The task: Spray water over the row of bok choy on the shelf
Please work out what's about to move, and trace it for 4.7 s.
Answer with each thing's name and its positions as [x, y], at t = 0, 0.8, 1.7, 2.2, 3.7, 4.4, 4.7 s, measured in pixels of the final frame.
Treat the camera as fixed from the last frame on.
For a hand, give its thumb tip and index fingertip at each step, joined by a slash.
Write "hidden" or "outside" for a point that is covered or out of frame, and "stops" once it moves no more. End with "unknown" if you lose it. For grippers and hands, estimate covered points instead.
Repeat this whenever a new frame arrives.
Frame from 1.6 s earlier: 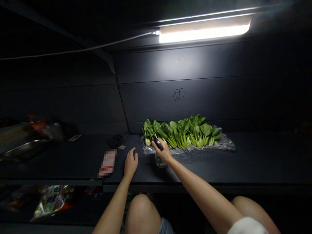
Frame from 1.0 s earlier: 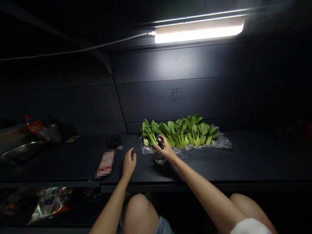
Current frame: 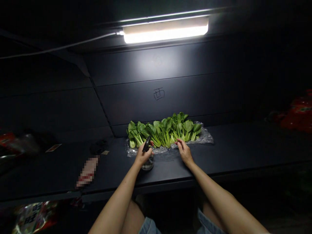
clear spray bottle with black nozzle: [147, 157] [154, 156] [168, 152] [171, 153] [166, 152] [152, 154] [148, 155]
left hand: [152, 148]/[153, 143] [160, 148]/[161, 145] [172, 145]/[173, 143] [176, 145]/[178, 142] [169, 142]/[169, 141] [156, 145]/[156, 142] [151, 145]/[151, 143]
right hand: [178, 143]/[176, 140] [190, 139]/[185, 139] [200, 138]/[195, 138] [202, 139]/[197, 138] [200, 139]/[195, 138] [178, 141]/[177, 138] [169, 144]/[171, 140]

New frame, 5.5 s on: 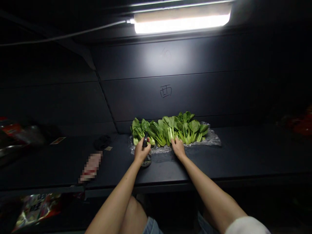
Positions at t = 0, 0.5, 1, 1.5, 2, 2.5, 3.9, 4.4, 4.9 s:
clear spray bottle with black nozzle: [146, 153] [146, 154] [151, 155] [152, 154] [150, 153] [141, 154] [129, 152] [127, 151] [130, 153]
left hand: [149, 144]/[150, 140] [150, 144]/[150, 141] [156, 145]/[157, 143] [157, 144]/[158, 141] [154, 142]/[154, 138] [145, 143]/[145, 141] [131, 141]/[131, 139] [130, 141]/[129, 137] [132, 141]/[132, 137]
right hand: [172, 139]/[170, 140] [173, 142]/[175, 139] [178, 139]/[179, 137] [180, 139]/[180, 138] [181, 139]/[179, 139] [179, 140]/[178, 138] [175, 141]/[176, 137] stops

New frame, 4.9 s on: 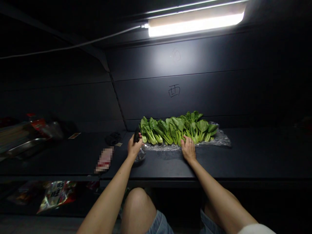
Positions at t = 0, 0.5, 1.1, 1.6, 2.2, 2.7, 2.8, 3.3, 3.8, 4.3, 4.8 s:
clear spray bottle with black nozzle: [139, 149] [142, 149] [140, 153] [141, 157] [148, 158] [157, 157] [158, 157] [165, 155] [168, 152] [170, 147] [174, 145]
left hand: [142, 138]/[141, 135] [145, 139]/[144, 136] [143, 143]/[143, 140] [147, 145]/[146, 143] [156, 148]/[156, 146] [164, 148]/[164, 145] [165, 148]/[165, 145] [171, 147]/[172, 143] [174, 142]/[174, 139] [175, 138]/[175, 135] [177, 137]/[177, 133]
right hand: [182, 140]/[182, 136] [182, 140]/[182, 137] [183, 139]/[183, 136] [184, 141]/[184, 138] [185, 141]/[186, 139] [188, 141]/[187, 139] [188, 141]/[188, 139] [190, 141]/[188, 139] [192, 141]/[191, 138] [197, 140]/[195, 138] [201, 141]/[200, 138]

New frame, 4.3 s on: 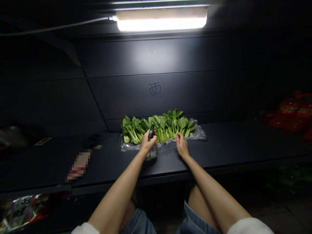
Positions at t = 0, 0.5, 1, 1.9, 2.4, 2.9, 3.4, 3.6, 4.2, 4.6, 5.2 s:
clear spray bottle with black nozzle: [152, 146] [155, 143] [156, 144] [158, 148] [159, 148] [159, 148] [162, 147] [165, 146] [168, 146] stops
left hand: [156, 136]/[156, 133] [158, 135]/[158, 131] [160, 136]/[160, 133] [163, 138]/[162, 135] [164, 140]/[163, 137] [163, 141]/[163, 137] [165, 140]/[164, 135] [168, 140]/[166, 135] [171, 141]/[169, 135] [173, 141]/[173, 136] [174, 141]/[174, 136]
right hand: [177, 137]/[176, 135] [181, 137]/[181, 135] [183, 137]/[182, 135] [183, 137]/[182, 135] [184, 137]/[183, 135] [185, 136]/[183, 135] [187, 136]/[186, 134] [189, 136]/[188, 135] [194, 136]/[191, 135] [204, 137]/[198, 135] [204, 136]/[199, 135]

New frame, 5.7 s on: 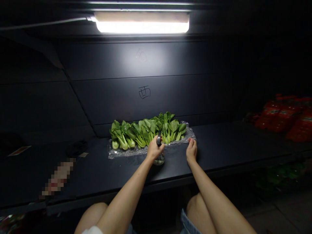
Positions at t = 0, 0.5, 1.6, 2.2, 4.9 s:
clear spray bottle with black nozzle: [159, 151] [151, 150] [131, 155] [128, 154] [114, 155]
left hand: [162, 144]/[162, 139] [154, 143]/[153, 138] [134, 146]/[133, 141] [133, 146]/[131, 141] [117, 147]/[115, 141]
right hand: [193, 139]/[188, 139] [192, 139]/[187, 139] [177, 139]/[175, 137] [176, 140]/[175, 138] [173, 141]/[172, 140]

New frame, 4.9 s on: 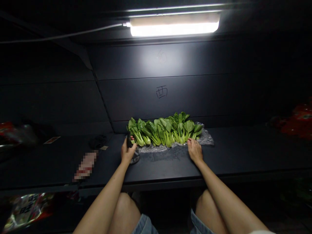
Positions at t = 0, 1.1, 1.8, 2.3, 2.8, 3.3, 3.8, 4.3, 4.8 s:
clear spray bottle with black nozzle: [132, 150] [126, 154] [128, 157] [139, 155] [149, 152] [156, 150] [156, 151] [161, 151] [167, 150]
left hand: [135, 143]/[133, 137] [129, 143]/[129, 140] [131, 145]/[131, 144] [142, 144]/[142, 142] [152, 144]/[152, 141] [158, 143]/[158, 140] [160, 144]/[160, 139] [165, 144]/[165, 141] [169, 143]/[170, 140]
right hand: [189, 141]/[187, 140] [188, 141]/[186, 140] [188, 141]/[186, 140] [187, 141]/[186, 140] [187, 141]/[186, 140] [188, 140]/[186, 140] [193, 139]/[190, 139] [200, 140]/[197, 139] [200, 140]/[197, 139]

